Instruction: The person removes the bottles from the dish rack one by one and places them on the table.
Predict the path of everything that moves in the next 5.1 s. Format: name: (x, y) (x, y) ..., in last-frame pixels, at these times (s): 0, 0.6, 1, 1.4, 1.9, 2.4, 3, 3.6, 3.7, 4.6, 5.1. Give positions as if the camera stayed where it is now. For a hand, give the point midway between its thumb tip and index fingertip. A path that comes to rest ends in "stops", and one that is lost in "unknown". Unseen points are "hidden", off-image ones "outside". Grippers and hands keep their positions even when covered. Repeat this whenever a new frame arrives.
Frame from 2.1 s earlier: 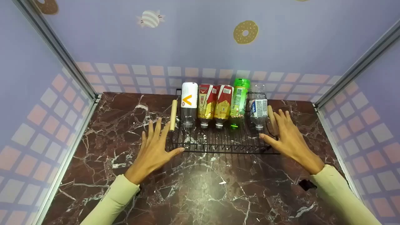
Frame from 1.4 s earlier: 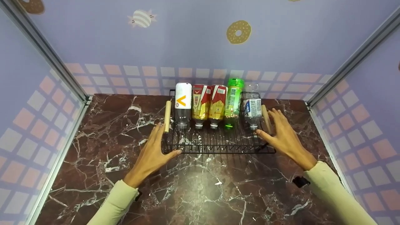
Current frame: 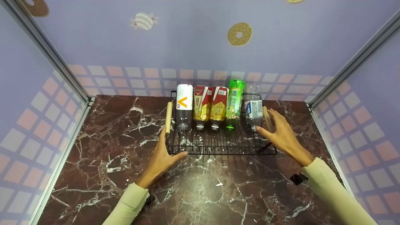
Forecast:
right hand: (261, 116) (256, 114) (255, 111) (254, 110) (253, 108) (250, 107) (251, 101) (251, 104) (250, 105) (250, 104) (256, 99)

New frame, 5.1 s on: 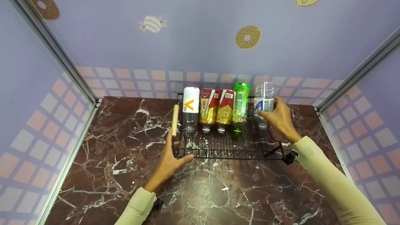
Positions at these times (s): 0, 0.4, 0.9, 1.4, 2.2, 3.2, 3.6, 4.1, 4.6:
clear plastic bottle with blue and white label: (264, 105) (265, 104) (264, 108) (264, 111) (259, 114) (252, 120) (248, 120) (244, 123) (240, 127)
right hand: (263, 102) (265, 102) (265, 105) (264, 108) (260, 114) (253, 120) (251, 121) (248, 124) (244, 127)

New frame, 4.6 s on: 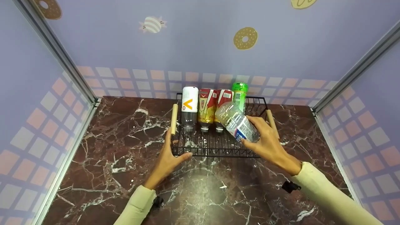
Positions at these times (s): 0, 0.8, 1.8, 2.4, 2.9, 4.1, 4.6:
clear plastic bottle with blue and white label: (238, 125) (231, 132) (227, 139) (225, 142) (223, 144) (222, 149) (223, 153)
left hand: (179, 138) (178, 138) (178, 138) (178, 138) (179, 138) (189, 150) (193, 155)
right hand: (242, 126) (236, 133) (232, 139) (231, 142) (230, 144) (228, 148) (228, 152)

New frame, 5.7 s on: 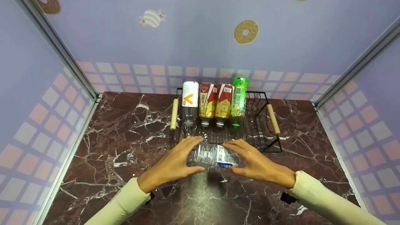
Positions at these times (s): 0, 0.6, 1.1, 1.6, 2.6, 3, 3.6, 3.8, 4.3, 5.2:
clear plastic bottle with blue and white label: (216, 156) (215, 160) (215, 163) (214, 164) (211, 163) (210, 163) (204, 160) (201, 158) (196, 153) (182, 138)
left hand: (201, 151) (207, 158) (210, 162) (214, 164) (207, 162) (206, 162) (198, 159) (195, 158) (189, 154) (176, 142)
right hand: (224, 154) (222, 158) (221, 162) (220, 163) (221, 160) (221, 161) (223, 154) (224, 153) (226, 152) (230, 152)

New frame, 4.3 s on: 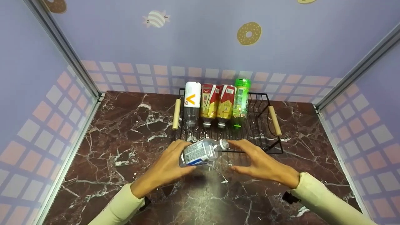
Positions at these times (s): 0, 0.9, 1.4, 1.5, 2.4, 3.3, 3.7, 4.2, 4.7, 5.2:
clear plastic bottle with blue and white label: (198, 153) (184, 137) (174, 127) (172, 125) (157, 115) (154, 113) (156, 114) (154, 114) (154, 112) (154, 110)
left hand: (191, 154) (178, 141) (168, 131) (166, 129) (153, 116) (151, 115) (152, 116) (152, 116) (151, 114) (151, 111)
right hand: (228, 153) (232, 153) (233, 152) (233, 151) (235, 151) (236, 149) (238, 147) (239, 141) (239, 139) (240, 136)

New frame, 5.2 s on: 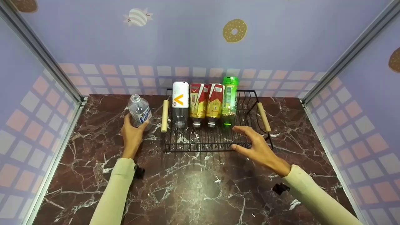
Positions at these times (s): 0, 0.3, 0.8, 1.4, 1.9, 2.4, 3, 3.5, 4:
left hand: (138, 114) (138, 113) (137, 122) (143, 130) (151, 133) (158, 136) (167, 136) stops
right hand: (231, 134) (232, 133) (233, 131) (234, 130) (234, 128) (235, 128) (238, 126) (238, 124) (239, 122)

